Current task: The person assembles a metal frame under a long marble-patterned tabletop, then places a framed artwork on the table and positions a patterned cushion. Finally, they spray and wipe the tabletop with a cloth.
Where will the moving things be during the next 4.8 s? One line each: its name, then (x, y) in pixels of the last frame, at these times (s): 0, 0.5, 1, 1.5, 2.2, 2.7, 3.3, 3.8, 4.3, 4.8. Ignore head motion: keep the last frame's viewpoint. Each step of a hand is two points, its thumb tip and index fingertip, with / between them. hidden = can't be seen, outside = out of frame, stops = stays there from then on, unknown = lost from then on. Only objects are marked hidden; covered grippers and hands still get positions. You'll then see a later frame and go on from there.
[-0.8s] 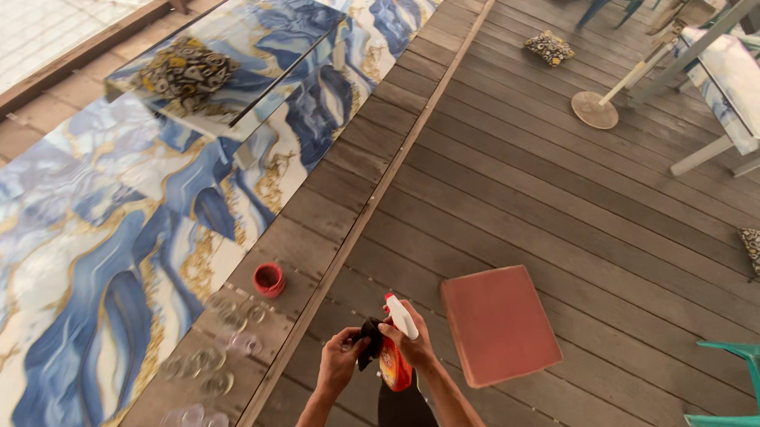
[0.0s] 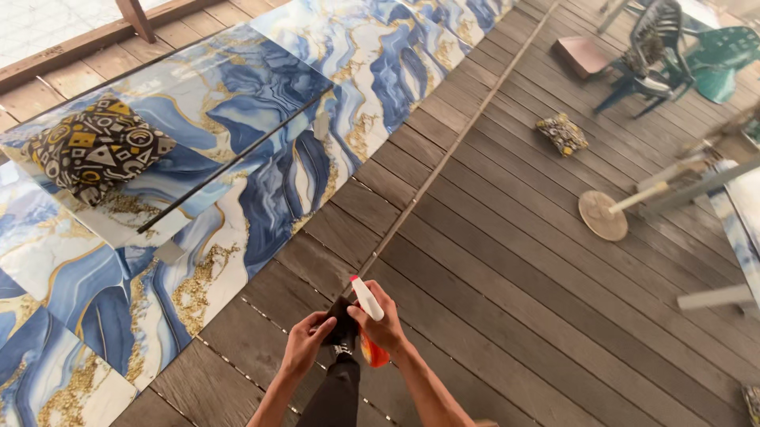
orange spray bottle with white trigger head: (373, 336) (349, 200) (307, 124) (287, 111) (266, 139) (283, 137) (299, 141) (300, 134) (283, 129) (260, 137)
dark grey cleaning cloth: (341, 323) (318, 209) (268, 130) (255, 132) (239, 147) (247, 139) (264, 139) (271, 136) (262, 133) (234, 146)
left hand: (333, 316)/(335, 314) (312, 208)/(311, 208) (266, 133)/(265, 131) (248, 132)/(248, 133) (225, 139)/(218, 140) (241, 126)/(238, 126) (270, 131)/(262, 129) (275, 127)/(267, 126) (256, 125)/(255, 126) (225, 141)/(221, 146)
right hand: (352, 307)/(356, 294) (330, 175)/(334, 172) (294, 109)/(286, 99) (273, 102)/(270, 98) (250, 129)/(245, 123) (270, 120)/(269, 117) (290, 125)/(289, 121) (292, 120)/(292, 114) (275, 121)/(271, 113) (247, 126)/(239, 118)

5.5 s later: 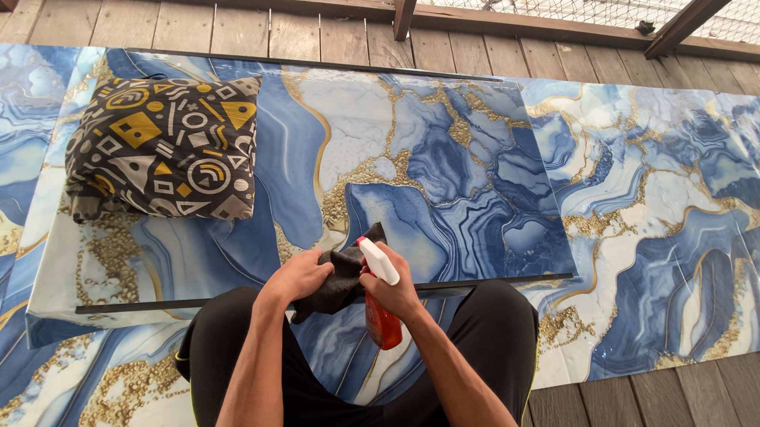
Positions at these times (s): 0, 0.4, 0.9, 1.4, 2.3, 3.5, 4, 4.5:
orange spray bottle with white trigger head: (382, 306) (386, 311) (427, 332) (485, 364) (493, 362) (478, 339) (467, 315) (467, 315)
dark grey cleaning cloth: (337, 279) (339, 283) (395, 290) (461, 314) (475, 330) (459, 342) (464, 340) (486, 256)
left hand: (328, 264)/(319, 262) (334, 278)/(331, 280) (413, 286)/(406, 282) (490, 317)/(483, 315) (493, 325)/(488, 324) (472, 335)/(471, 326) (479, 319)/(471, 315) (397, 252)/(388, 249)
right hand: (364, 275)/(363, 264) (367, 278)/(369, 270) (428, 297)/(434, 283) (510, 327)/(516, 319) (531, 331)/(541, 327) (497, 330)/(523, 326) (496, 312)/(520, 304) (504, 246)/(514, 232)

